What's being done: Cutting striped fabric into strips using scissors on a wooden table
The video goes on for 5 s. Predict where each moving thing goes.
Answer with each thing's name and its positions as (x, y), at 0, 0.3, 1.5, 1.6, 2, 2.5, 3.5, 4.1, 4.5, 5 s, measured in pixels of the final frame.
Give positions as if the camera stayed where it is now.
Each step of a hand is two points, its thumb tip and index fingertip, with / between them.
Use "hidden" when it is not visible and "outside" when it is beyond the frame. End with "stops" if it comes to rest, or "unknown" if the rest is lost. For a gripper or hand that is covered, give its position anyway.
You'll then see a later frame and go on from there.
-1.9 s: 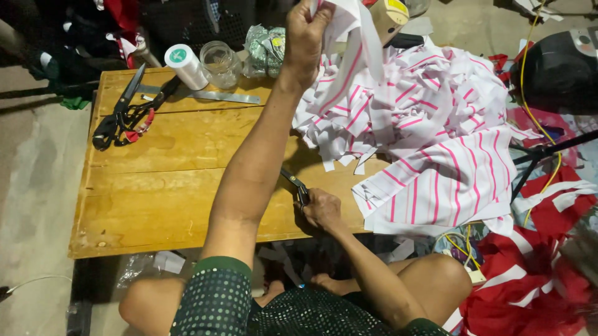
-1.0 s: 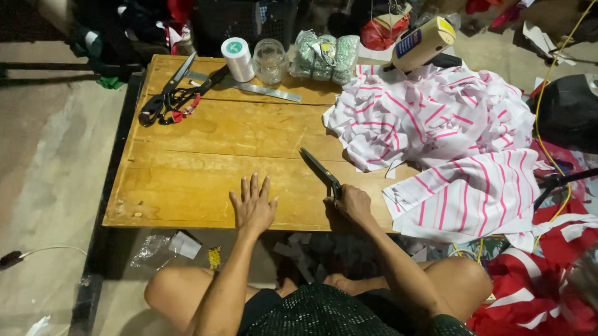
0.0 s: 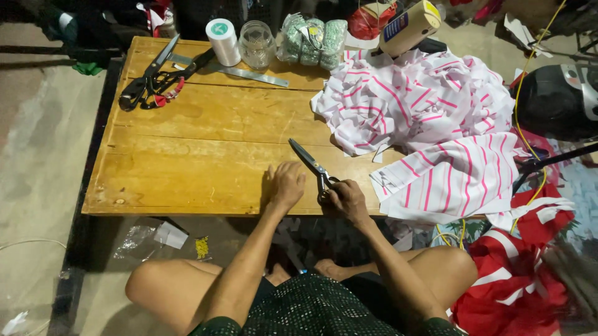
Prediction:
black-handled tailor scissors: (317, 170) (309, 186) stops
white fabric panel with pink stripes: (448, 177) (450, 179) (414, 126) (391, 138) (372, 160) (270, 158) (259, 165) (262, 164) (255, 169) (244, 177)
left hand: (303, 174)/(302, 164) (315, 189)/(313, 172) (298, 173)/(298, 165) (297, 167)/(288, 152) (275, 159)/(287, 156) (112, 151)/(125, 139) (243, 209)/(246, 189) (218, 171)/(217, 172) (197, 174)/(190, 168) (158, 181)/(157, 173)
right hand: (331, 190)/(335, 183) (397, 181)/(398, 180) (363, 70)/(362, 79) (327, 107)/(328, 108) (304, 166)/(306, 150) (398, 107)/(391, 106) (319, 189)/(310, 182) (310, 191)/(309, 178) (306, 186)/(304, 177) (307, 186)/(303, 175)

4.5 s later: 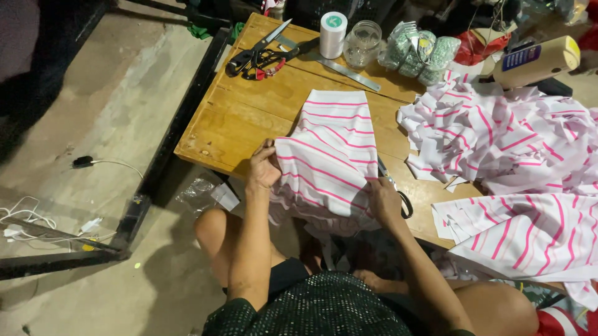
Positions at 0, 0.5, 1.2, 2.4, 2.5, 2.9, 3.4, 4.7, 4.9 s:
white fabric panel with pink stripes: (329, 161) (316, 165) (313, 166) (315, 171) (318, 172) (314, 176) (319, 176) stops
left hand: (276, 149)/(272, 142) (237, 146)/(238, 138) (234, 147)/(239, 130) (290, 162)/(273, 141) (294, 165)/(278, 144) (268, 141)/(256, 131) (276, 139)/(269, 123) (290, 146)/(286, 138) (293, 147)/(290, 129)
right hand: (368, 193)/(368, 183) (372, 193)/(370, 181) (382, 176)/(387, 165) (388, 189)/(389, 182) (370, 191)/(373, 179) (359, 187)/(357, 181) (357, 187)/(355, 174) (354, 191)/(357, 190) (354, 189)/(358, 189)

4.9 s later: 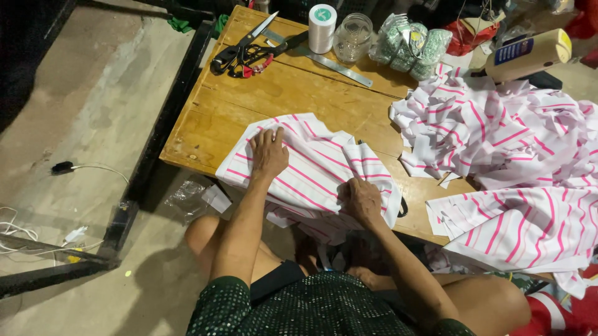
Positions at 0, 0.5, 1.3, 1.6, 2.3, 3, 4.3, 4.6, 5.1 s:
black-handled tailor scissors: (403, 205) (403, 205) (403, 205) (401, 199) (398, 186) (406, 179) (408, 181) (427, 196) (431, 198)
white fabric panel with pink stripes: (311, 174) (311, 173) (307, 166) (301, 161) (290, 155) (289, 155) (293, 159) stops
left hand: (283, 147)/(279, 128) (280, 143)/(276, 133) (302, 155)/(279, 139) (288, 152)/(267, 131) (274, 143)/(253, 123) (274, 154)/(260, 130) (296, 166)/(275, 143) stops
right hand: (347, 188)/(351, 187) (350, 190)/(349, 185) (348, 186)/(345, 179) (395, 182)/(395, 175) (402, 191)/(407, 181) (344, 204)/(351, 186) (417, 208)/(417, 202) (438, 220)/(442, 222) (447, 218)/(464, 220)

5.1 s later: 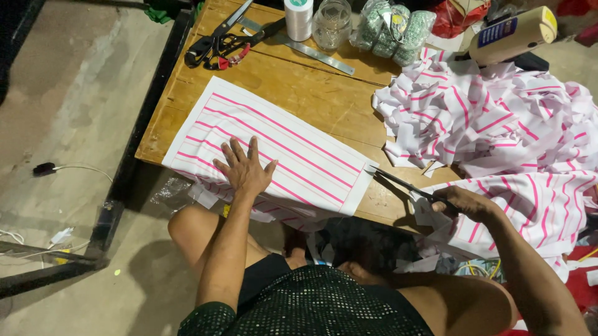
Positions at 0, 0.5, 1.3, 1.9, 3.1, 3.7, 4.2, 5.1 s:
black-handled tailor scissors: (413, 189) (408, 182) (400, 179) (392, 176) (368, 164) (362, 159) (354, 157) (347, 151)
right hand: (429, 209)/(446, 211) (426, 202)/(433, 207) (415, 198)/(422, 202) (404, 194)/(416, 199) (379, 179)/(392, 185) (373, 173)/(382, 178) (361, 171)/(375, 176) (358, 167)/(367, 172)

